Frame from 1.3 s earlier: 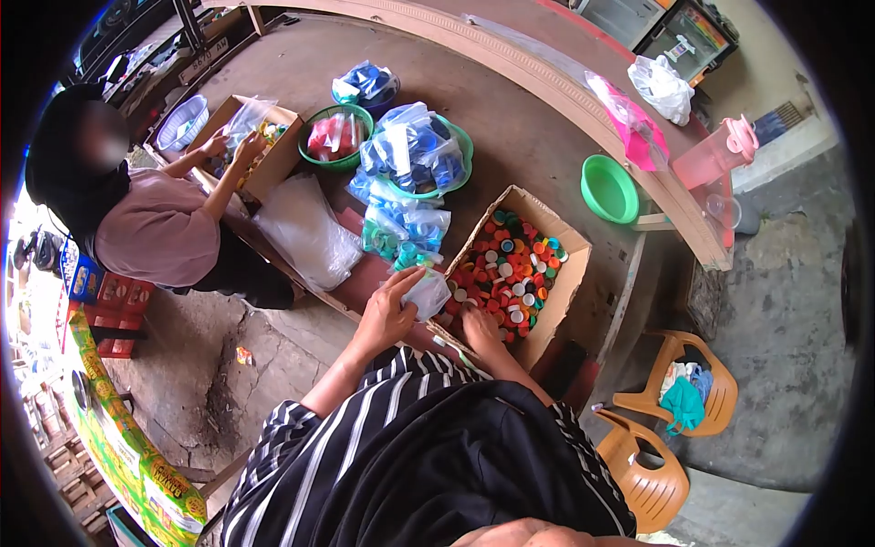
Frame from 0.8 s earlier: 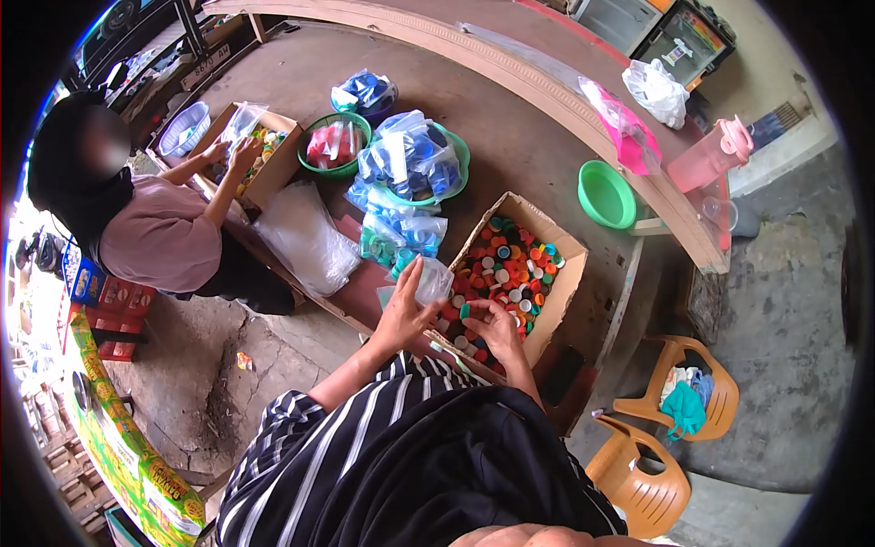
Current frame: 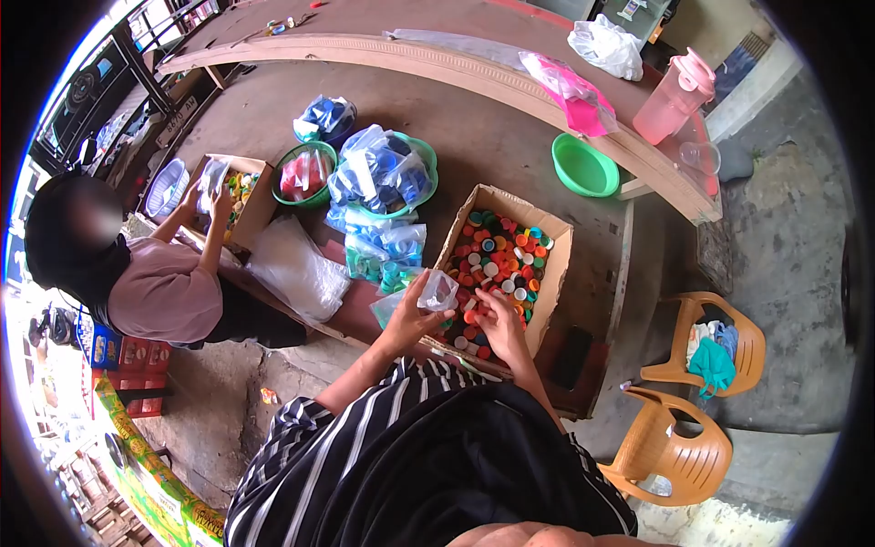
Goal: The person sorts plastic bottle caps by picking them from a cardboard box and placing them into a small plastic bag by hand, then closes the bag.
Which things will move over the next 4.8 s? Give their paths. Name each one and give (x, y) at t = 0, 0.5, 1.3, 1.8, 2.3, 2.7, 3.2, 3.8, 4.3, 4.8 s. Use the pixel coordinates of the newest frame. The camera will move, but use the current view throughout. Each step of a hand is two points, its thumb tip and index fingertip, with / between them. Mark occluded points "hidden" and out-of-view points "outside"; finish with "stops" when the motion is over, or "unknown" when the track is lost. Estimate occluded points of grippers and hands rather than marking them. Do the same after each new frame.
small clear plastic bag: (433, 293) (426, 290) (402, 274) (411, 273) (396, 288) (399, 287) (404, 289) (403, 283) (412, 288) (402, 290)
green bottle cap: hidden hidden (537, 232) (432, 251) hidden hidden hidden hidden hidden hidden
green bottle cap: hidden hidden hidden hidden hidden (492, 257) (403, 288) hidden hidden hidden
green bottle cap: hidden hidden hidden (537, 255) (537, 255) (537, 255) (537, 255) (483, 270) (422, 287) hidden
left hand: (453, 317)/(427, 271) (427, 301)/(422, 274) (392, 298)/(394, 251) (399, 295)/(405, 253) (386, 308)/(388, 268) (389, 305)/(391, 265) (391, 312)/(396, 269) (390, 305)/(395, 263) (402, 310)/(405, 268) (391, 314)/(393, 272)
right hand: (474, 316)/(479, 291) (472, 297)/(487, 276) (517, 240)/(524, 233) (434, 271)/(435, 256) (521, 258)/(517, 248) (488, 262)/(495, 248) (481, 241)/(484, 230) (532, 253)/(537, 251) (427, 297)/(434, 289) (492, 264)/(489, 261)

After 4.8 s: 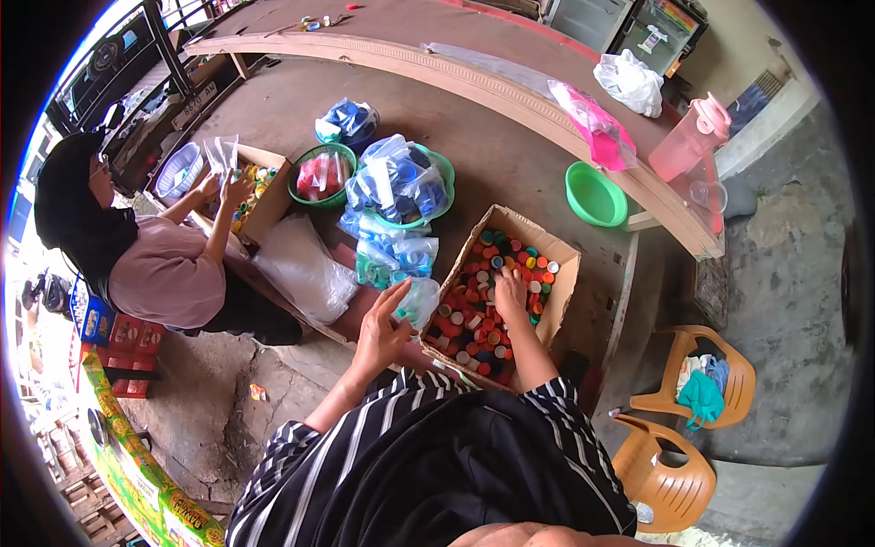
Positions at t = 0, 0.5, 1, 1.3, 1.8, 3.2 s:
teal bottle cap: hidden hidden (493, 295) (489, 304) (491, 315) (476, 293)
right hand: (499, 284)/(497, 280) (499, 292)/(501, 282) (486, 301)/(491, 290) (487, 307)/(490, 297) (485, 321)/(493, 309) (475, 307)/(482, 298)

